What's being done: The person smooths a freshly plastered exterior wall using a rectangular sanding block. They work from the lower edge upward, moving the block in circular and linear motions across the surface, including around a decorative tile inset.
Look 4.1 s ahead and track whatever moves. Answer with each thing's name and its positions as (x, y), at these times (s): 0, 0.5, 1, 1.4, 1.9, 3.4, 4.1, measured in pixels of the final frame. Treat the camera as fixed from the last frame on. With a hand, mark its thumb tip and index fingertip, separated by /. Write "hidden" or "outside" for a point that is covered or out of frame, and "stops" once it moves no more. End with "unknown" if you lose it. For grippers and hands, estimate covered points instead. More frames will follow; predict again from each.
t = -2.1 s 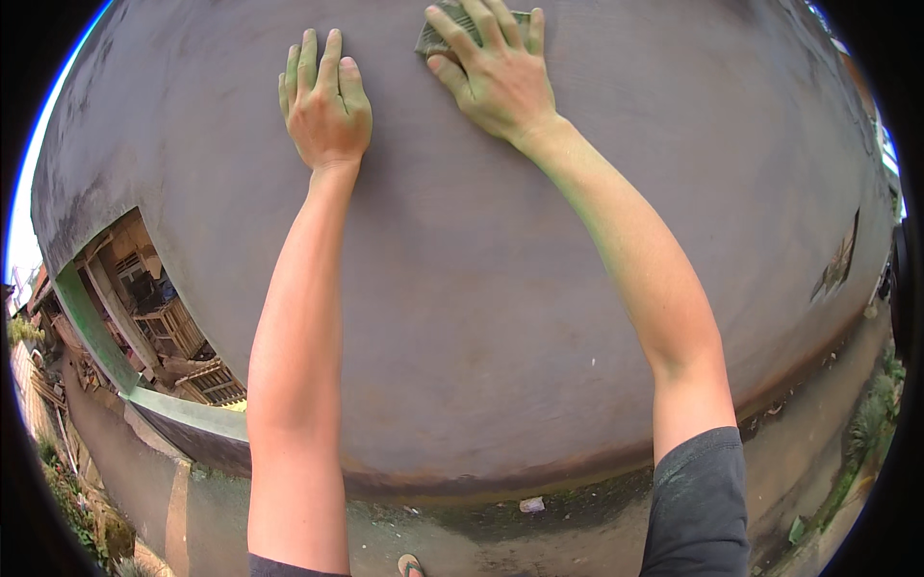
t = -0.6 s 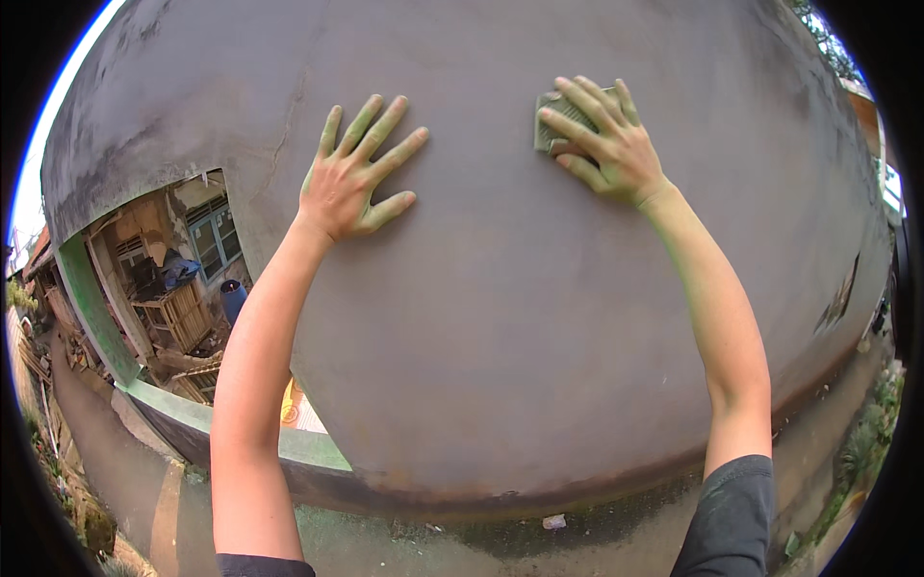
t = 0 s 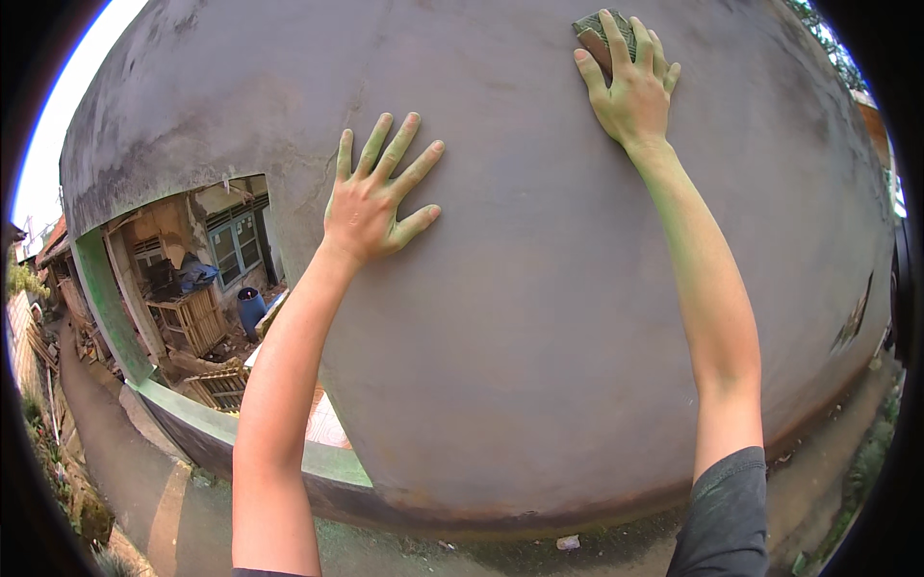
green rectangular sanding block: (609, 45) (522, 56) (474, 43) (363, 344) (506, 282) (647, 245) (703, 176)
left hand: (435, 199)/(432, 134) (404, 184)/(388, 130) (393, 197)/(374, 147) (450, 434)/(454, 406) (416, 201)/(375, 162) (564, 154)/(555, 102) (671, 341)/(700, 317)
right hand: (570, 65)/(581, 22) (495, 95)/(497, 48) (434, 77)/(442, 28) (360, 368)/(332, 351) (498, 293)/(480, 262) (634, 265)/(640, 230) (678, 195)/(684, 166)

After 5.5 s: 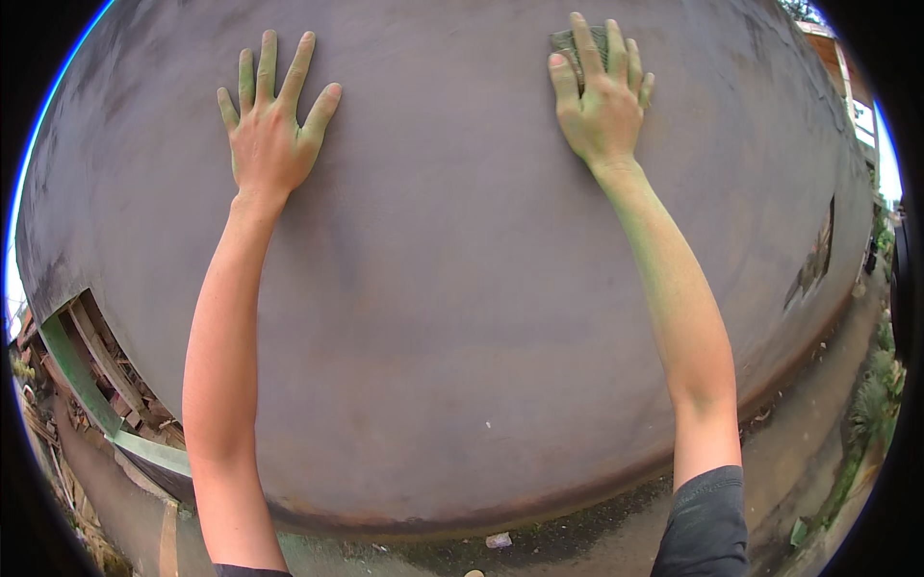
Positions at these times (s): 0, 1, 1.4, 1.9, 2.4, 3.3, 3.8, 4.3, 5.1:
green rectangular sanding block: (588, 59) (509, 260) (540, 215) (685, 67) (587, 82) (737, 109) (668, 195) (535, 115) (658, 207)
left hand: (336, 90)/(311, 35) (481, 409)/(517, 381) (457, 72)/(436, 11) (593, 337)/(622, 303) (584, 354)/(610, 322) (471, 103)/(447, 38) (610, 190)/(634, 144) (563, 306)/(581, 261) (560, 318)/(577, 276)
right hand: (555, 77)/(575, 35) (503, 289)/(474, 266) (528, 244)/(515, 206) (649, 70)/(668, 36) (559, 114)/(561, 64) (708, 95)/(734, 81) (642, 215)/(650, 176) (517, 147)/(504, 96) (634, 233)/(641, 195)

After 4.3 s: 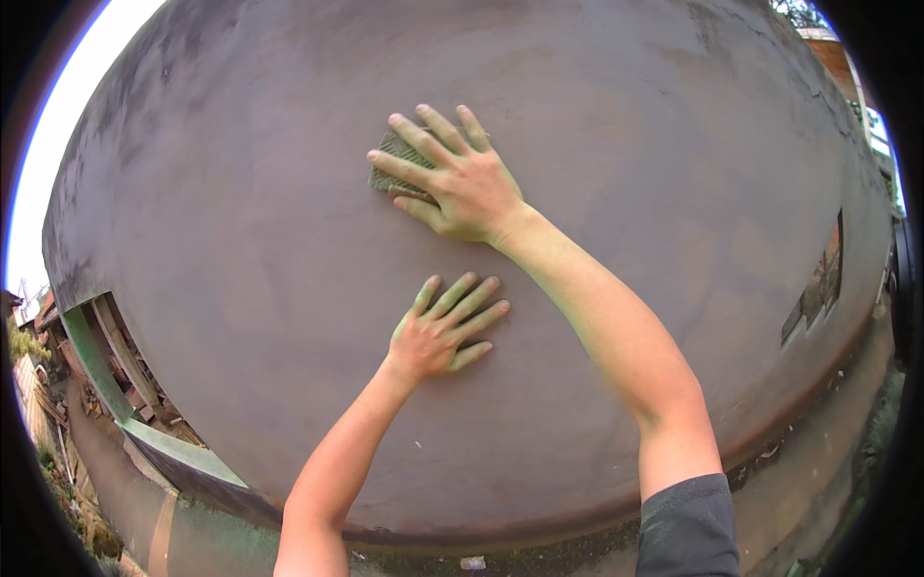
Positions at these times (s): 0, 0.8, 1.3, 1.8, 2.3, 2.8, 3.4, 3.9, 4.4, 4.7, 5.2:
green rectangular sanding block: (419, 164) (583, 239) (523, 329) (517, 346) (598, 162) (688, 111) (698, 116) (659, 201) (645, 83) (620, 331) (658, 166)
left hand: (483, 340)/(497, 297) (483, 352)/(494, 312) (454, 369)/(435, 336) (465, 386)/(453, 353) (488, 232)/(471, 175) (622, 297)/(641, 250) (542, 237)/(524, 176) (603, 208)/(611, 155) (609, 318)/(640, 282) (579, 406)/(612, 383) (619, 149)/(607, 94)
right hand: (405, 195)/(384, 154) (558, 268)/(558, 228) (514, 345)/(492, 323) (505, 360)/(487, 345) (568, 193)/(573, 153) (655, 112)/(669, 75) (654, 121)/(671, 86) (636, 227)/(636, 187) (624, 106)/(619, 68) (610, 352)/(595, 339) (641, 173)/(646, 130)

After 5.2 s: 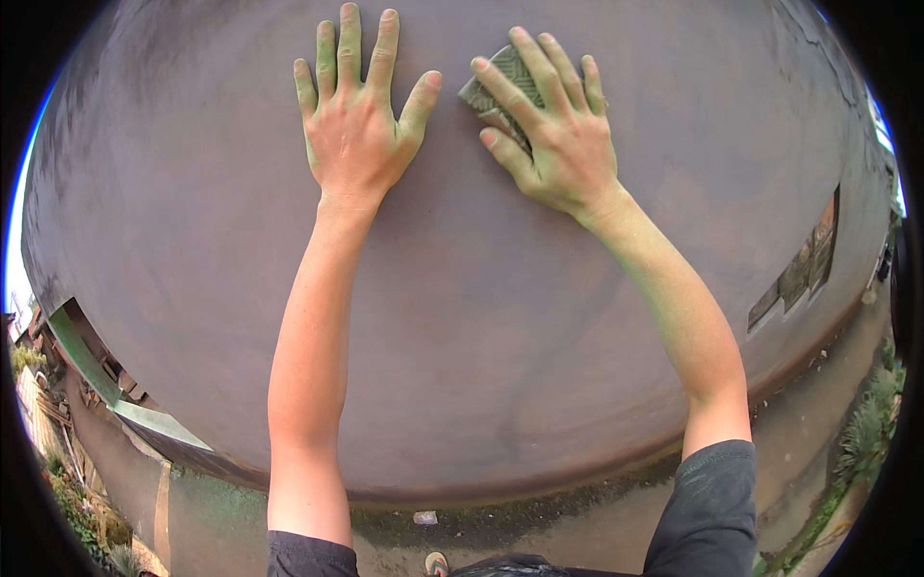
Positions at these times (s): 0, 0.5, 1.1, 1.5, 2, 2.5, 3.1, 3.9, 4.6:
green rectangular sanding block: (520, 98) (508, 171) (493, 262) hidden hidden hidden hidden hidden hidden
left hand: (447, 85)/(419, 18) (509, 198)/(501, 126) (503, 296)/(497, 242) (472, 54)/(452, 4) outside outside (439, 9)/outside (452, 29)/outside (444, 16)/(442, 3)
right hand: (495, 112)/(491, 52) (506, 215)/(514, 153) (490, 284)/(488, 238) (462, 62)/outside outside outside (462, 9)/outside outside (478, 10)/outside

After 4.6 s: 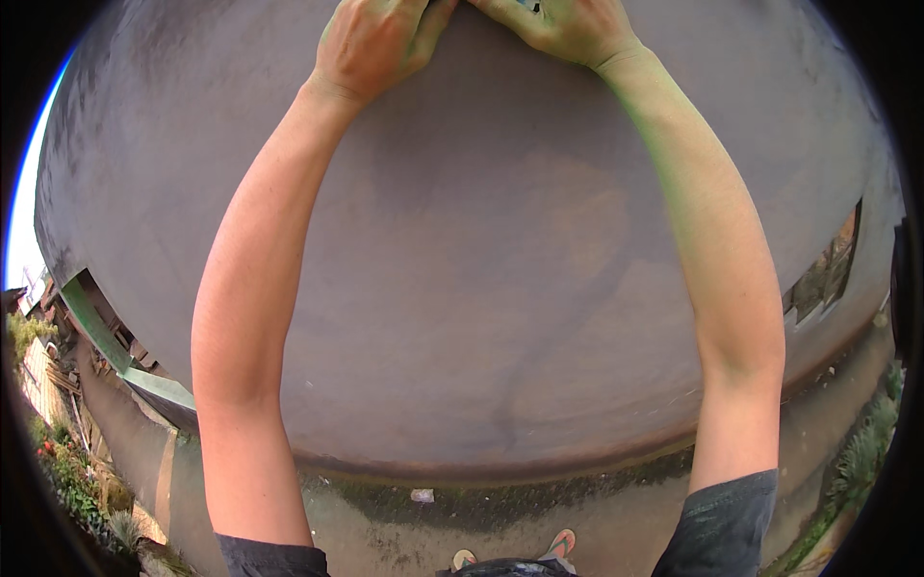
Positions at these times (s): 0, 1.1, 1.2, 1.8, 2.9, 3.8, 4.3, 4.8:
green rectangular sanding block: hidden (473, 11) (475, 5) (475, 5) hidden (542, 52) (535, 323) (567, 283)
left hand: outside outside outside outside outside (528, 93)/(549, 43) (529, 322)/(546, 306) outside
right hand: outside (495, 0)/outside outside outside outside (543, 89)/(555, 27) (527, 331)/(539, 288) outside

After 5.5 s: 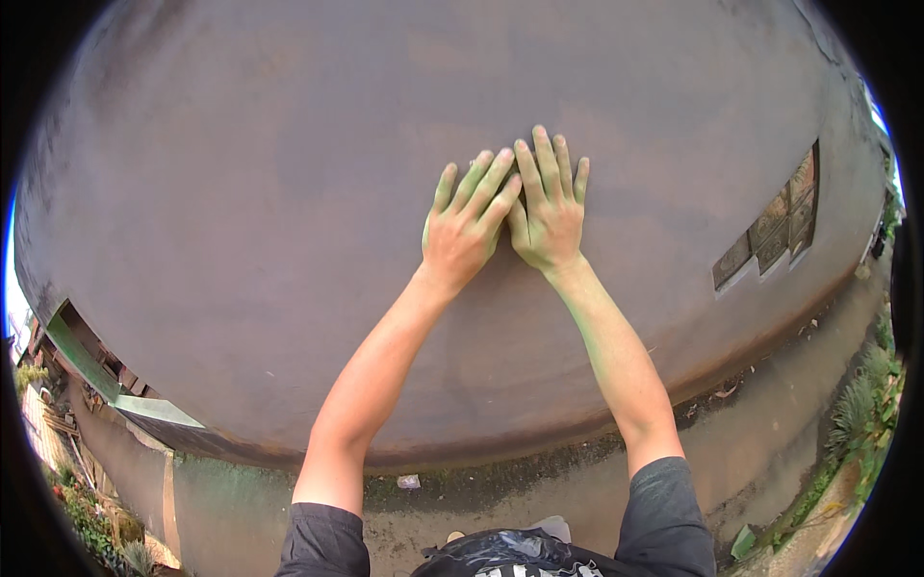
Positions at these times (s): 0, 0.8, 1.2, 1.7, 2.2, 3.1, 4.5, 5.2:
green rectangular sanding block: (515, 185) (511, 315) (525, 287) (544, 245) (577, 161) outside (658, 52) hidden
left hand: (493, 204)/(515, 176) (501, 315)/(512, 298) outside (533, 250)/(537, 214) outside (605, 31)/outside (641, 85)/(648, 41) outside
right hand: (510, 194)/(518, 148) (506, 310)/(505, 279) outside (537, 239)/(538, 201) outside (615, 15)/outside (652, 74)/(659, 37) outside

